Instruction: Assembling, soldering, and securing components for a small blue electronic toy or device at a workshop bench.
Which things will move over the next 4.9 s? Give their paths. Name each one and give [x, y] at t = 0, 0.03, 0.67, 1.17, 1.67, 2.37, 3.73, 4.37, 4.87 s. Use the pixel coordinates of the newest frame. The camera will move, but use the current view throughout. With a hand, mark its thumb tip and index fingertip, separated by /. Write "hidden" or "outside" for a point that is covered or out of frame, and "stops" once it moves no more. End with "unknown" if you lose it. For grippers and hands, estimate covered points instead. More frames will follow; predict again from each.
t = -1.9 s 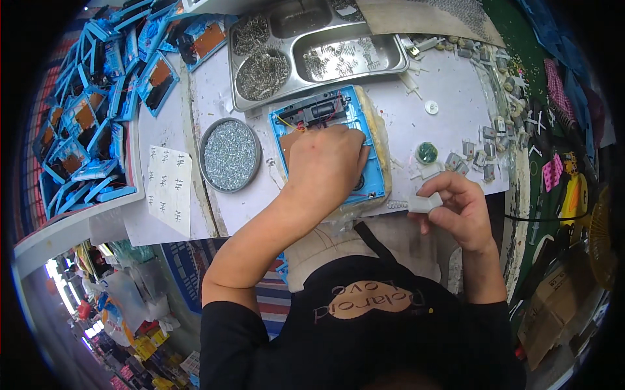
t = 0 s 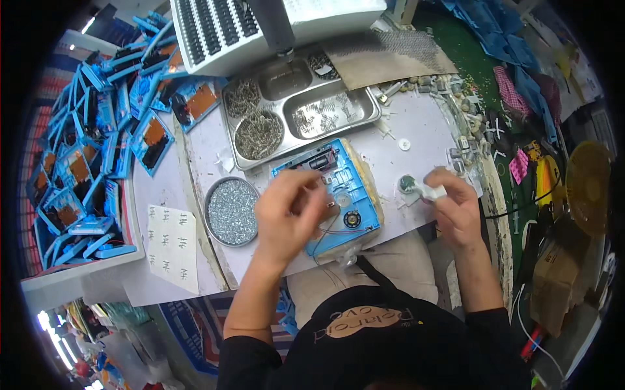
white plastic latch with spring: [433, 192] [437, 196] [425, 233] [393, 204] [357, 199] [357, 198] [345, 204] [356, 198] [355, 197]
left hand: [319, 189]/[317, 179] [311, 179]/[311, 170] [454, 338]/[474, 323] unknown
right hand: [434, 205]/[425, 187] [439, 210]/[431, 191] [441, 250]/[436, 231] [402, 218]/[394, 199] [374, 204]/[365, 192] [375, 199]/[364, 189] [369, 210]/[352, 197] [462, 106]/[469, 102] [429, 196]/[431, 171]

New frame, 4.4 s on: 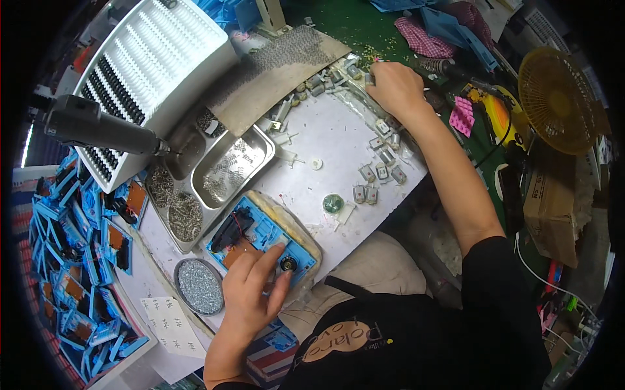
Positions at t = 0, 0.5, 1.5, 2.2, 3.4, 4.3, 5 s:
small silver motor: hidden [329, 210] [388, 211] [370, 187] [303, 242] [307, 259] [302, 199]
left hand: [285, 274]/[280, 247] [329, 225]/[329, 215] [322, 55]/[329, 57] [312, 110]/[308, 104] [305, 260]/[285, 239] [303, 272]/[288, 265] [282, 240]/[270, 228]
right hand: [370, 86]/[378, 76] [342, 221]/[334, 194] [402, 206]/[395, 202] [377, 203]/[365, 176] [313, 256]/[292, 231] [314, 265]/[299, 251] [313, 208]/[300, 189]

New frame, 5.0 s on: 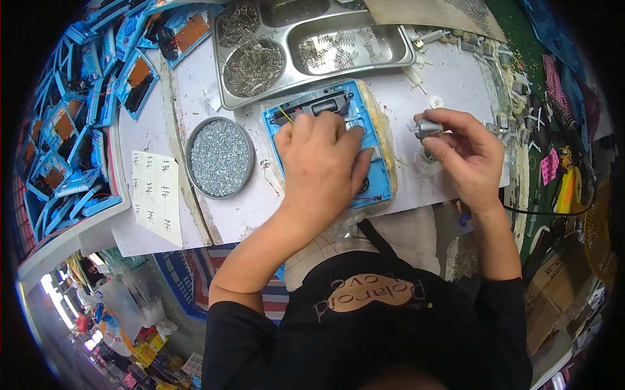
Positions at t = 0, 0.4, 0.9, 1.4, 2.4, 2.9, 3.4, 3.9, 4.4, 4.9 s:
small silver motor: [428, 127] [427, 130] [428, 128] [359, 128] stops
left hand: [361, 154]/[360, 132] [363, 147]/[363, 139] [358, 146]/[358, 139] [342, 180]/[344, 172] [315, 142]/[311, 131] [323, 140]/[321, 130] [320, 129]/[316, 120] [317, 140]/[311, 130] [332, 150]/[335, 138] [332, 138]/[334, 131]
right hand: [427, 142]/[426, 115] [426, 144]/[426, 117] [427, 142]/[425, 115] [369, 134]/[364, 117] [351, 120]/[353, 109] [328, 118]/[331, 109] [335, 112]/[338, 103] [353, 108]/[355, 101] [264, 115]/[266, 102] [546, 160]/[553, 149]

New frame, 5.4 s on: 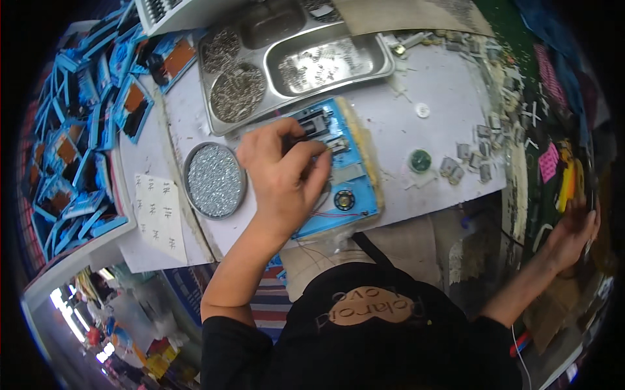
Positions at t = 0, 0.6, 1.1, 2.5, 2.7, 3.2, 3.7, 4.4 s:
black soldering iron: [590, 200] [430, 174] [425, 184] [426, 189] [431, 186] [421, 179] [418, 178] [426, 179]
left hand: [321, 156]/[317, 149] [325, 154]/[322, 146] [330, 160]/[326, 151] [326, 160]/[323, 151] [328, 159]/[326, 150] [326, 156]/[331, 142] stops
right hand: [592, 214]/[593, 197] [415, 183]/[419, 159] [414, 193]/[418, 170] [414, 198]/[419, 173] [417, 195]/[424, 169] [405, 185]/[408, 162] [403, 184]/[405, 159] [412, 185]/[416, 160]

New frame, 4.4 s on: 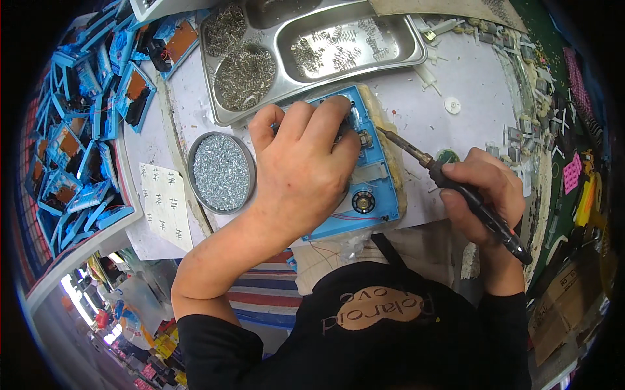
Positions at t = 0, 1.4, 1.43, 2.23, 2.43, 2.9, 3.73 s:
black soldering iron: [456, 188] [349, 99] [349, 99] [416, 191] [406, 190] [413, 190] [402, 187]
left hand: [341, 149]/[348, 137] [327, 145]/[327, 136] [327, 144]/[327, 135] [321, 145]/[313, 144] [319, 144]/[312, 143] [316, 146]/[307, 146] [309, 145]/[301, 142]
right hand: [439, 192]/[447, 166] [326, 126]/[304, 60] [327, 126]/[305, 61] [397, 193]/[403, 168] [392, 194]/[393, 172] [398, 196]/[402, 171] [389, 191]/[389, 170]

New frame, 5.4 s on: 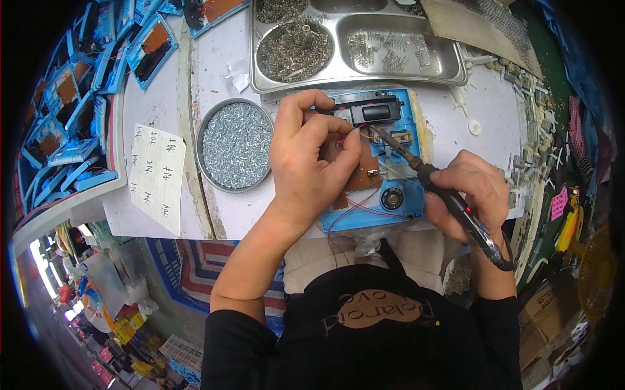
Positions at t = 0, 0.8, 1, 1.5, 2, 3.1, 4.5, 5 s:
black soldering iron: [441, 189] [462, 190] [461, 190] [442, 184] [441, 183] [478, 197] hidden hidden
left hand: [351, 136]/[343, 130] [351, 146]/[347, 136] [359, 147]/[351, 141] [354, 139]/[349, 137] [357, 139]/[350, 136] [357, 136]/[350, 139] [332, 171]/[333, 159] [391, 178]/[404, 167]
right hand: [426, 189]/[436, 172] [444, 190]/[458, 170] [442, 189]/[456, 170] [424, 184]/[430, 165] [423, 183]/[430, 164] [462, 196]/[478, 176] [483, 185]/[487, 172] [592, 205]/[586, 197]

